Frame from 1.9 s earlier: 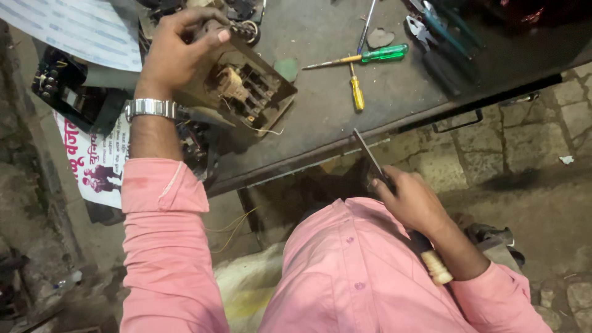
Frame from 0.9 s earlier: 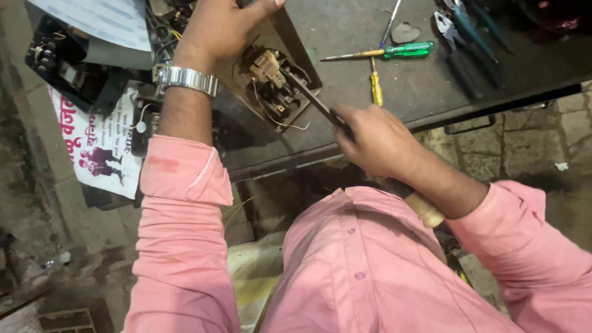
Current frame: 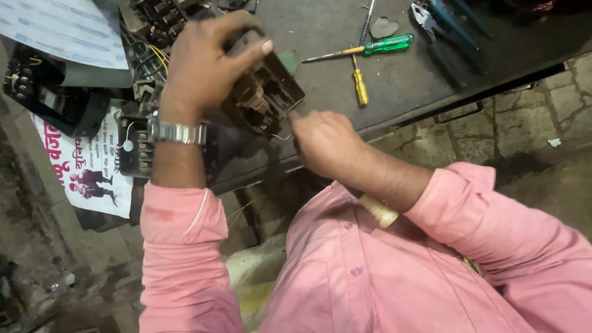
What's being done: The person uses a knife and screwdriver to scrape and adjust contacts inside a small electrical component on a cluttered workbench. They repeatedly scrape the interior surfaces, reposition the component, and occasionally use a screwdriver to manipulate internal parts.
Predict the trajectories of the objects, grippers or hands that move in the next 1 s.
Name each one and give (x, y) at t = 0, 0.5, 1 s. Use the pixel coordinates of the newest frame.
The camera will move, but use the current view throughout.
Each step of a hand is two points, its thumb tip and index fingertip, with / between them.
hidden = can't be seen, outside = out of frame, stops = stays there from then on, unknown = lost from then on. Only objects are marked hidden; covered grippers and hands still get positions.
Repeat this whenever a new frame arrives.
right hand: (308, 139)/(301, 126) (306, 137)/(297, 111) (306, 136)/(300, 119)

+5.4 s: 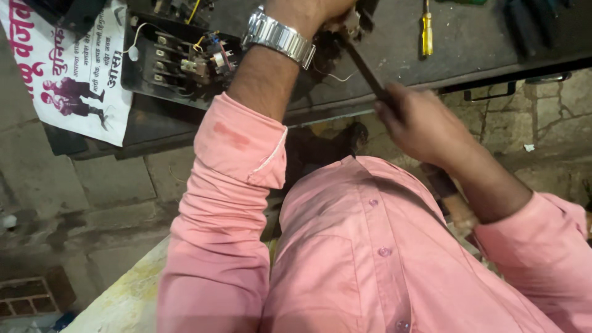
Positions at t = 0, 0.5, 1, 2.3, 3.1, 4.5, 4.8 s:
open metal starter box with contacts: hidden hidden (332, 27) outside outside outside outside
flat file with cream handle: (390, 104) (427, 128) (416, 69) (375, 21) stops
green-handled screwdriver: hidden hidden outside outside (459, 8) outside outside
right hand: (379, 107)/(387, 101) (425, 124)/(427, 105) (425, 63)/(423, 24) outside outside outside (470, 10)/outside

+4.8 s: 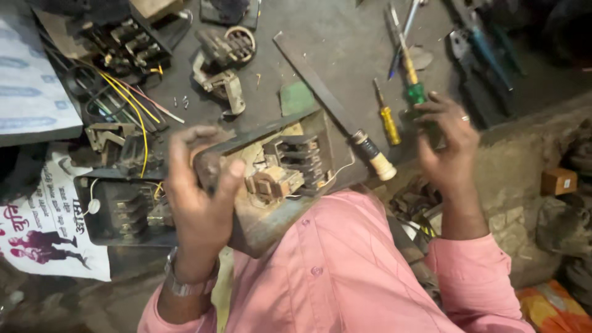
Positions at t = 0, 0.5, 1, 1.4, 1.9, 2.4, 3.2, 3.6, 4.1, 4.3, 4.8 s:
open metal starter box with contacts: (266, 179) (225, 272) (217, 317) (235, 318) (277, 302) (293, 306) (290, 302) (292, 309) (292, 325) (287, 312) (285, 305)
green-handled screwdriver: (413, 81) (451, 127) stops
small green sandpaper piece: (298, 98) (298, 98) (308, 93) (373, 152) (349, 174) hidden hidden (312, 188) (302, 189) (298, 189) (289, 190)
left hand: (242, 157)/(211, 130) (207, 299)/(173, 265) (183, 310)/(151, 288) (215, 303)/(179, 272) (280, 300)/(250, 260) (293, 302)/(263, 255) (303, 284)/(294, 241) (295, 294)/(297, 252) (294, 309)/(299, 268) (292, 305)/(295, 261) (290, 298)/(281, 253)
right hand: (423, 130)/(423, 125) (343, 157)/(335, 147) (294, 161)/(294, 152) (381, 194)/(375, 191) (346, 231)/(343, 228) (320, 285)/(306, 268) (329, 272)/(322, 265) (322, 287)/(317, 278) (327, 270)/(303, 252) (328, 276)/(304, 266) (299, 293)/(297, 269)

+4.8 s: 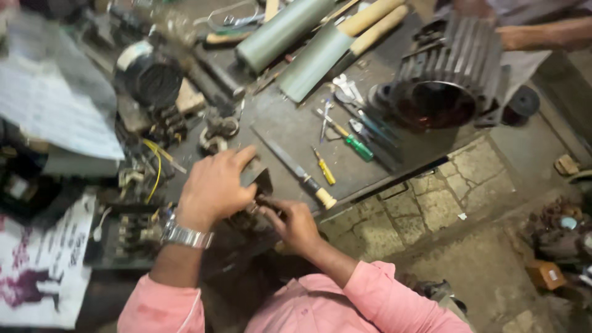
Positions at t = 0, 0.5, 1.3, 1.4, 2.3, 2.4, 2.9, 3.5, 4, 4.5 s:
small green sandpaper piece: (263, 200) (262, 201) (263, 205) (263, 204) (269, 193) (268, 194) (274, 199) stops
right hand: (262, 211)/(262, 197) (266, 216)/(267, 202) (269, 219)/(267, 208) (271, 214)/(271, 211) (283, 216)/(271, 196) (284, 214)/(271, 196) (280, 217)/(275, 202) (277, 214)/(275, 201) (282, 216)/(275, 201) (284, 215)/(274, 200)

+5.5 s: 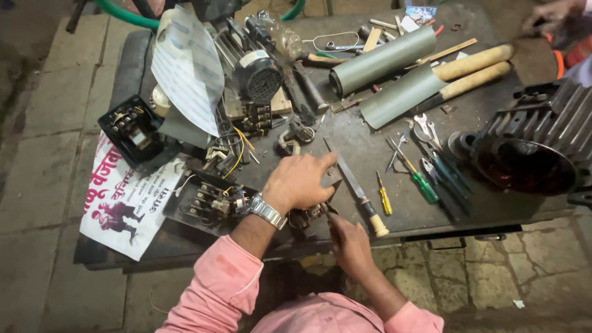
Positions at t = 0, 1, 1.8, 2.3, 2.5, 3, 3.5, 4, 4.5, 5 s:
small green sandpaper piece: (328, 210) (328, 207) (329, 209) (325, 202) (329, 205) (329, 210) (362, 222) (328, 205) (326, 205) (327, 216)
left hand: (327, 187)/(330, 156) (326, 185)/(328, 151) (327, 188)/(329, 154) (328, 186)/(329, 151) (328, 185)/(329, 150) (327, 185)/(329, 152) (325, 180)/(324, 147) (326, 182)/(328, 144) (322, 176)/(322, 147) (328, 184)/(327, 150)
right hand: (332, 227)/(326, 209) (332, 225)/(325, 210) (331, 225)/(325, 206) (333, 229)/(326, 210) (331, 227)/(327, 211) (334, 231)/(329, 213) (364, 236)/(360, 220) (332, 224)/(325, 202) (332, 234)/(325, 211) (331, 239)/(323, 217)

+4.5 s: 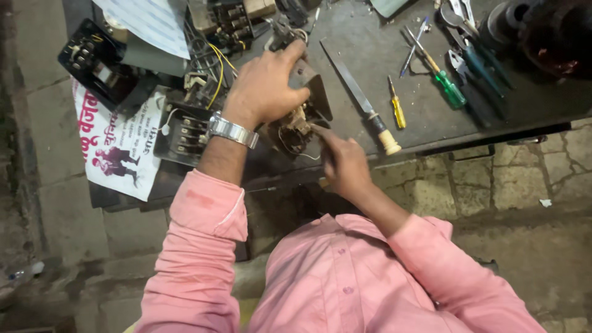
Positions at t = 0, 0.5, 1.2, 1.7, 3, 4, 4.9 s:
open metal starter box with contacts: (299, 109) (303, 123) (301, 123) (298, 132) (304, 126) stops
small green sandpaper piece: (317, 126) (323, 138) (319, 130) (320, 137) hidden hidden hidden
left hand: (305, 91)/(301, 52) (312, 100)/(307, 56) (315, 101)/(310, 60) (314, 101)/(307, 61) (320, 101)/(316, 56) (320, 101)/(313, 54) (317, 102)/(313, 60)

